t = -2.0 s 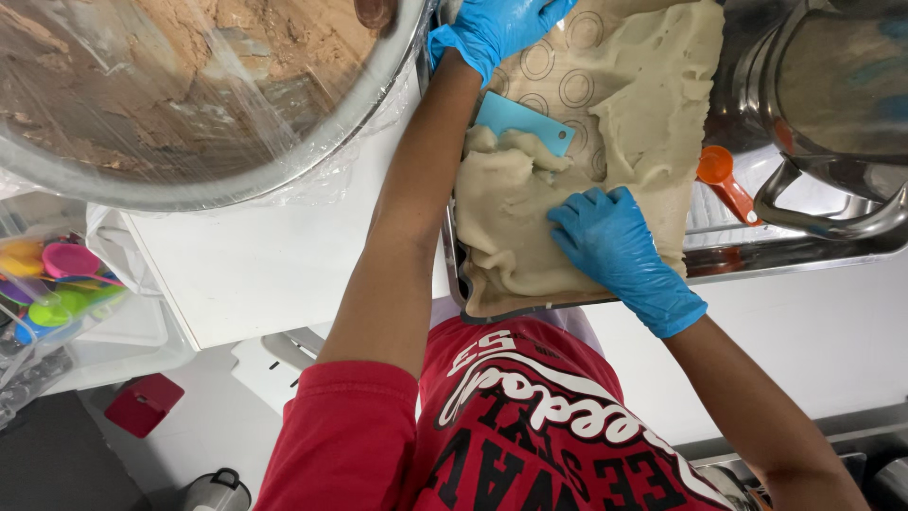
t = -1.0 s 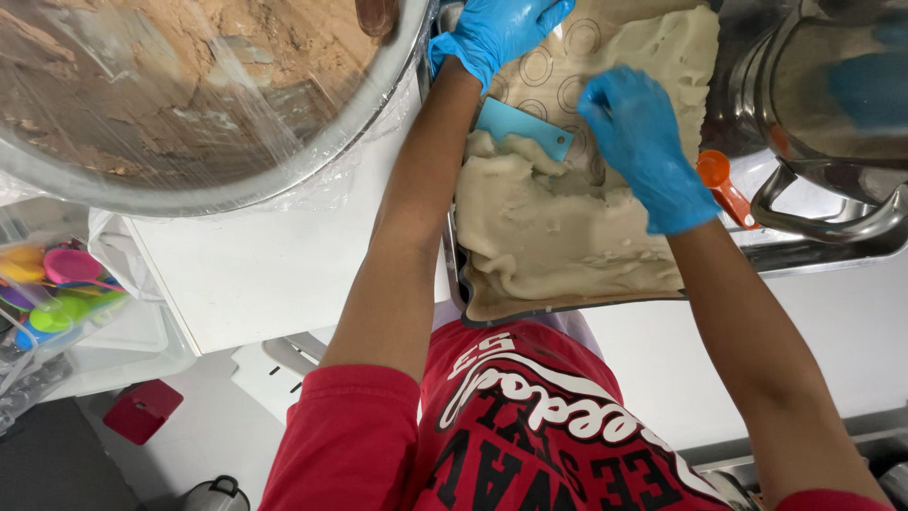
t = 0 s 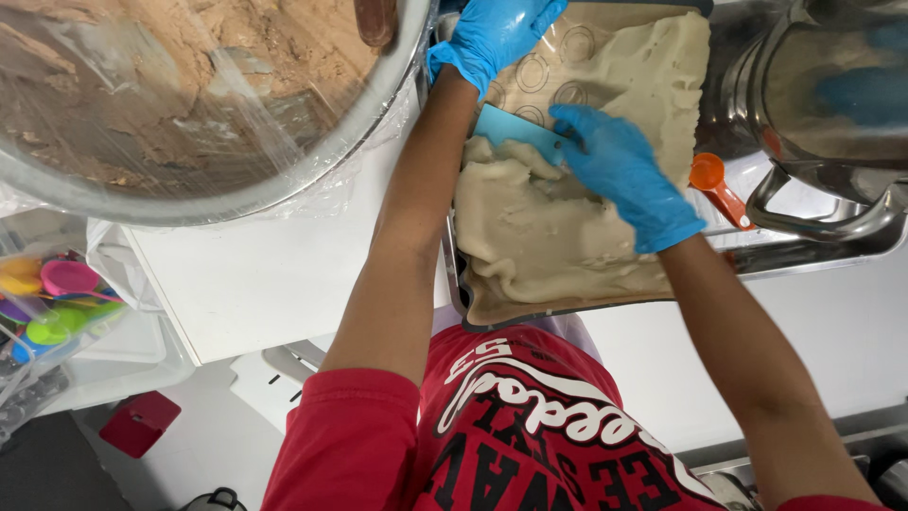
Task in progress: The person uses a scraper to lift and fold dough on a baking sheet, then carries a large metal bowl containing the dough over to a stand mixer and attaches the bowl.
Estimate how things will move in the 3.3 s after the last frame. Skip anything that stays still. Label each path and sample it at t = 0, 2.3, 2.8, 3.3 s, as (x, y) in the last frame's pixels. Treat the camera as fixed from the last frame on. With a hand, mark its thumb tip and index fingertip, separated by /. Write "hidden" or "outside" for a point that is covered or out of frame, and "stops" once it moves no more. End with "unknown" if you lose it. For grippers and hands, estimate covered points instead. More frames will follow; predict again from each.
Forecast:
right hand: (561, 142)/(558, 119) (527, 189)/(532, 181) (531, 188)/(532, 180) (549, 173)/(554, 167)

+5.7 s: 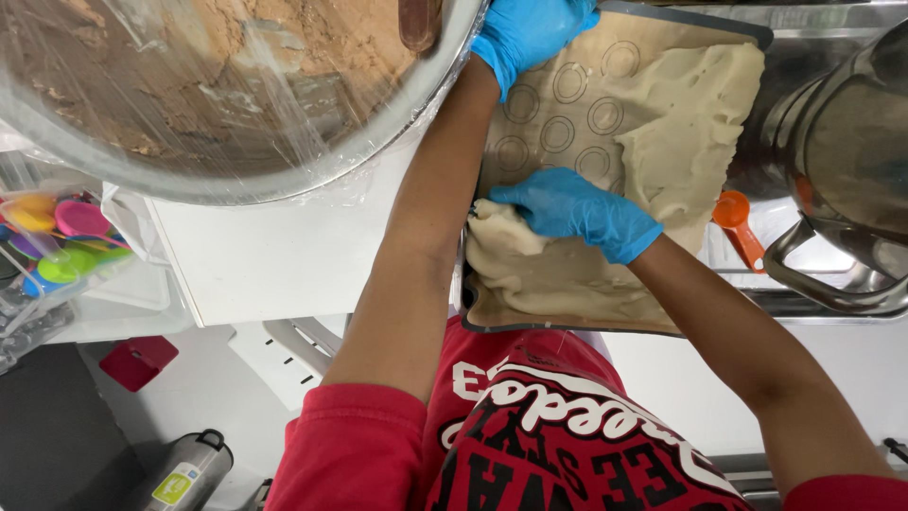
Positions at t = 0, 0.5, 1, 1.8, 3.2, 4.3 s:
light blue plastic scraper: (505, 199) (504, 232) (509, 184) (563, 169) (504, 312) (588, 221)
tan silicone baking mat: hidden hidden (597, 163) (578, 99) (599, 137) (590, 129)
pale dough mass: (567, 255) (536, 268) (538, 241) (593, 224) (573, 273) (573, 273)
right hand: (521, 221)/(492, 204) (531, 253)/(503, 231) (535, 206)/(510, 195) (593, 180)/(566, 162) (531, 310)/(538, 302) (589, 234)/(597, 215)

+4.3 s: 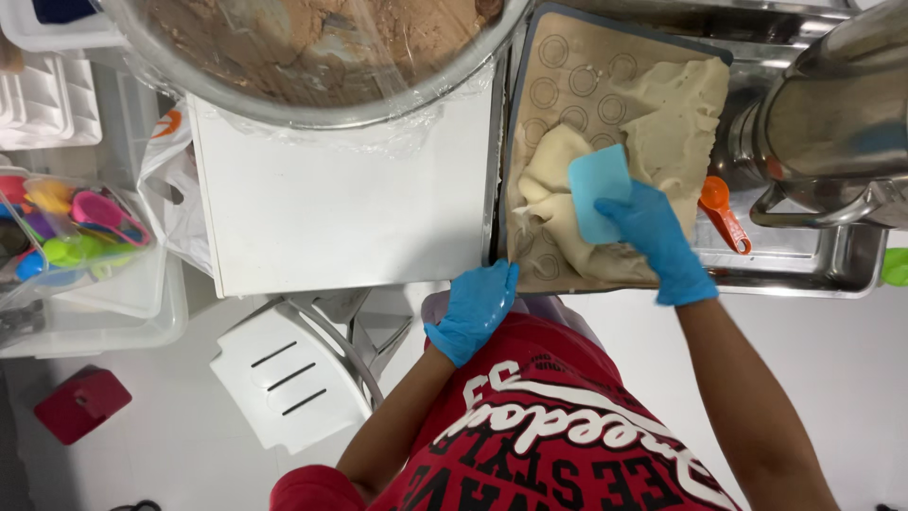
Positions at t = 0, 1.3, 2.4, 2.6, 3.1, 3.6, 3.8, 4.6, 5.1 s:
light blue plastic scraper: (600, 192) (570, 163) hidden hidden hidden hidden hidden hidden hidden
tan silicone baking mat: (596, 125) (595, 138) (599, 113) (588, 113) (568, 147) (571, 158) (571, 157) (572, 145) (564, 90)
pale dough mass: (582, 213) (586, 206) (597, 197) (604, 198) (658, 166) (720, 147) (764, 120) (859, 105) (615, 182)
left hand: (515, 272)/(503, 281) (582, 83)/(592, 41) (559, 226)/(515, 214) (531, 232)/(516, 240) (501, 256)/(489, 268) (504, 262)/(488, 270) (504, 263)/(487, 272) (558, 253)/(516, 206) (573, 140)/(564, 139)
right hand: (601, 205)/(605, 194) (574, 178)/(553, 162) (596, 192)/(573, 174) (606, 184)/(582, 165) (668, 157)/(645, 132) (724, 137)/(701, 111) (753, 92)/(732, 64) outside outside

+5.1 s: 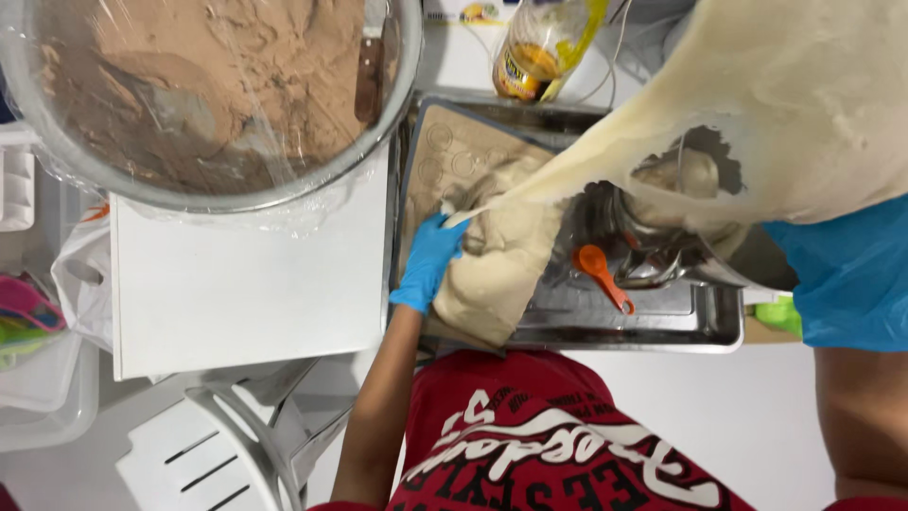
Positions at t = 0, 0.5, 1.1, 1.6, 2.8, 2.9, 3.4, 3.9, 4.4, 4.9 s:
light blue plastic scraper: hidden hidden (801, 165) (785, 259) (557, 245) (556, 250) (559, 249) (538, 245) stops
tan silicone baking mat: (461, 177) (458, 195) (464, 216) (485, 202) (498, 214) (498, 214) (476, 196) (474, 193) (504, 228) (501, 224)
pale dough mass: (504, 255) (504, 255) (504, 255) (504, 255) (504, 255) (504, 255) (532, 263) (529, 273) (527, 266) (524, 256)
pale dough lump: (794, 114) (816, 159) (714, 202) stops
left hand: (467, 218)/(464, 217) (471, 256)/(463, 232) (461, 353)/(457, 335) (525, 299)/(522, 292) (470, 216)/(450, 188) (491, 205)/(482, 178) (569, 233)/(595, 210) (575, 237)/(596, 209) (548, 192)/(554, 180) (548, 177)/(572, 144)
right hand: (777, 168)/(784, 153) (786, 182)/(793, 173) (737, 184)/(740, 173) (810, 272)/(812, 242) (569, 244)/(569, 231) (573, 248)/(573, 237) (578, 270)/(574, 248) (551, 249)/(546, 246) (559, 269)/(555, 254) (558, 270)/(553, 257)

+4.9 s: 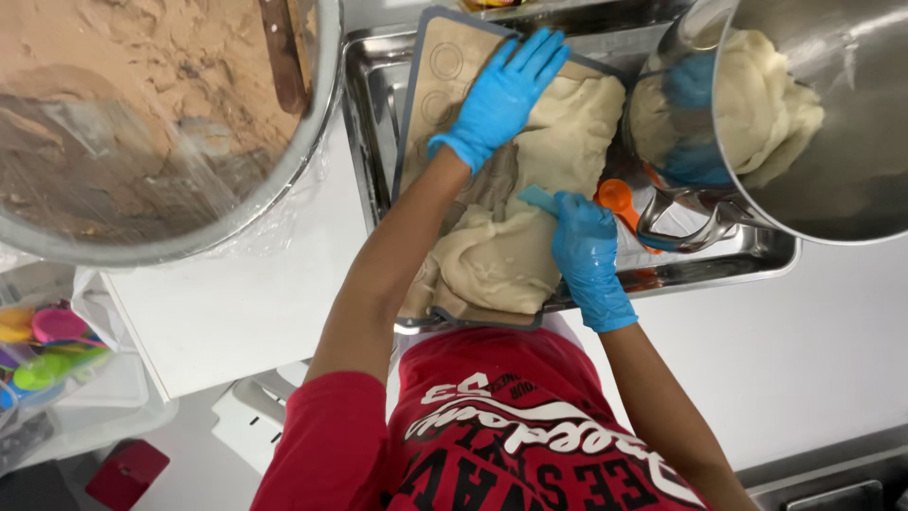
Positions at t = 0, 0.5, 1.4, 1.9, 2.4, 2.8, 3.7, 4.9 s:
light blue plastic scraper: (539, 199) (534, 200) (497, 190) (491, 223) hidden hidden (523, 258) (474, 198)
tan silicone baking mat: (494, 177) (497, 175) hidden hidden (494, 173) (479, 158) stops
pale dough mass: (528, 206) (545, 203) (531, 195) (529, 197) (513, 236) (483, 259) (458, 273) (421, 296)
left hand: (543, 101)/(567, 52) (606, 76)/(588, 65) unknown
right hand: (568, 220)/(561, 206) (564, 218)/(553, 200) (523, 199)/(501, 177) (512, 237)/(486, 225) (507, 240)/(482, 235) (518, 222)/(499, 225) (511, 226)/(496, 230) (488, 211)/(485, 181)

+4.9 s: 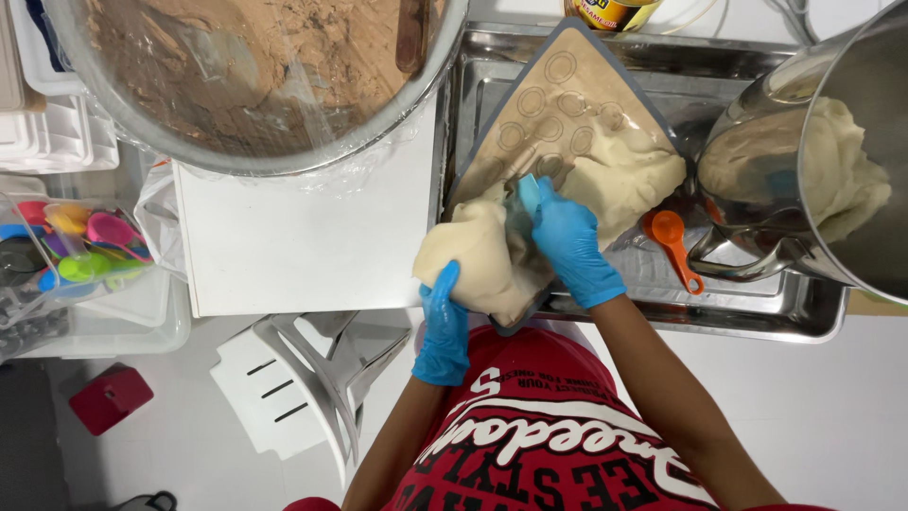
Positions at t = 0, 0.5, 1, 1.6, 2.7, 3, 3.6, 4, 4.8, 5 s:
light blue plastic scraper: (529, 196) (545, 200) (548, 216) (534, 217) hidden hidden (524, 310) stops
tan silicone baking mat: (553, 142) (553, 142) (553, 142) (553, 142) (568, 143) (572, 150) (624, 185) (617, 167) (592, 165) (581, 157)
pale dough mass: (475, 255) (450, 266) (440, 263) (541, 259) (529, 216) (530, 236) (541, 228) (526, 241) (554, 208) (541, 197)
left hand: (451, 266)/(451, 244) (416, 281)/(414, 257) (409, 283)/(406, 257) (486, 246)/(477, 223) (485, 210)/(495, 207) (482, 211)/(506, 206) (459, 195)/(486, 191) (478, 231)/(474, 228) (429, 204)/(453, 201) (427, 217)/(451, 207)
right hand: (541, 209)/(545, 181) (554, 205)/(572, 172) (547, 206)/(572, 157) (571, 235)/(540, 216) (507, 223)/(542, 168) (503, 217)/(495, 184) (561, 205)/(560, 182) (525, 238)/(525, 190) (567, 228)/(573, 216) (568, 213)/(576, 190)

